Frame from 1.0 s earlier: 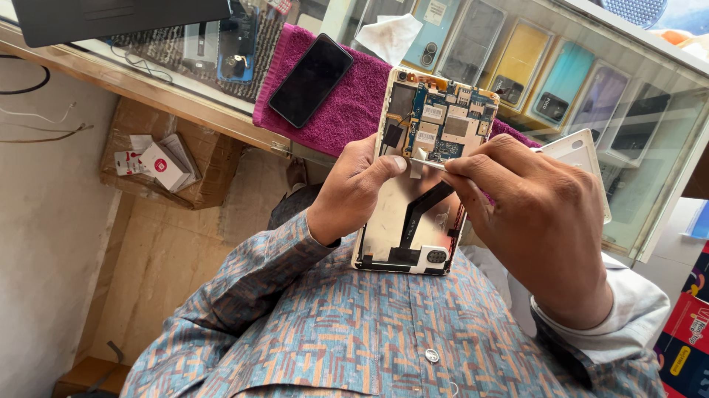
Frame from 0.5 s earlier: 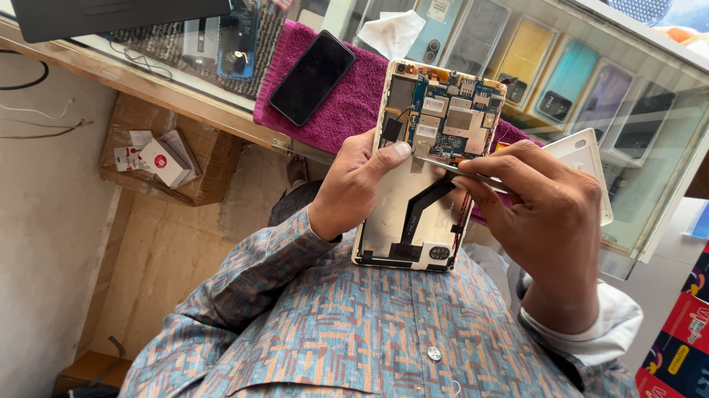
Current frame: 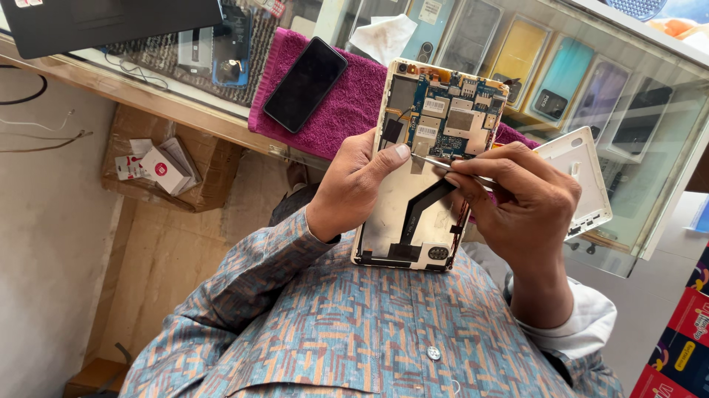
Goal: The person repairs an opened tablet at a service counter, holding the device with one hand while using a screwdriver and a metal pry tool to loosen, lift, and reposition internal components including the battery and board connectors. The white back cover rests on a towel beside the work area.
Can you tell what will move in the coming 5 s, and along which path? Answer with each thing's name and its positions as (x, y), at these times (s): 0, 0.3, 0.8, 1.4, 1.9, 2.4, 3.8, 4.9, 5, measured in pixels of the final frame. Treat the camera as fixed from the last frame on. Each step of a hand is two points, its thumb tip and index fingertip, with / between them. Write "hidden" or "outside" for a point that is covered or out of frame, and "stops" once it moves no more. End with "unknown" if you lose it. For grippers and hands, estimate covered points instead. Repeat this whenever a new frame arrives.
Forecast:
opened tablet with exposed circuit board: (428, 168) (428, 167) (429, 166) (424, 164) (425, 163) (424, 162) (412, 187) stops
metal tweezers: (456, 169) (453, 167) (450, 168) (465, 196) (580, 181) (540, 159) (576, 214) (577, 212) (580, 202)
left hand: (404, 147)/(423, 143) (406, 145)/(424, 142) (408, 145)/(426, 141) (405, 147)/(420, 144) (392, 124)/(418, 142) (402, 156)/(412, 146) (388, 160)/(409, 150) (391, 166)/(410, 152) (392, 166)/(410, 153)
right hand: (452, 171)/(461, 162) (449, 167)/(460, 159) (452, 169)/(463, 163) (445, 195)/(453, 196) (558, 198)/(556, 183) (532, 170)/(528, 167) (604, 224)/(553, 196) (541, 195)/(574, 170) (539, 192)/(607, 161)

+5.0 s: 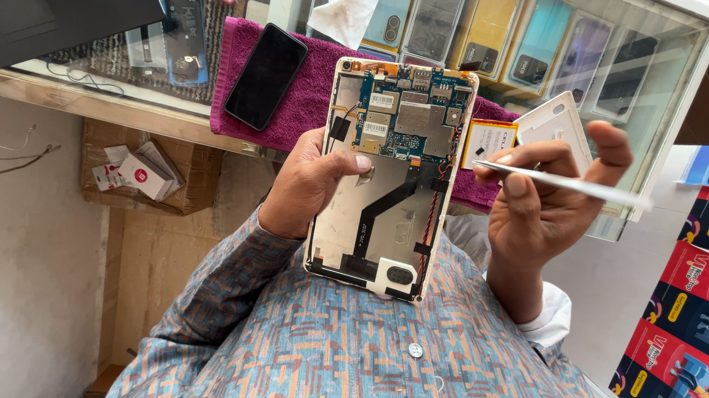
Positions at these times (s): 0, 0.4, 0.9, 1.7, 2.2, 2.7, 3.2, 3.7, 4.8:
metal tweezers: (559, 181) (569, 152) (563, 128) (542, 116) (546, 139) (549, 161) (553, 184) (541, 196) (546, 192)
right hand: (516, 174)/(585, 135) (516, 156)/(601, 104) (510, 149)/(534, 126) (503, 131)/(511, 115) (438, 180)/(437, 157) (435, 198)/(435, 168) (514, 173)/(541, 172) (502, 183)/(538, 181) (493, 178)/(531, 168)

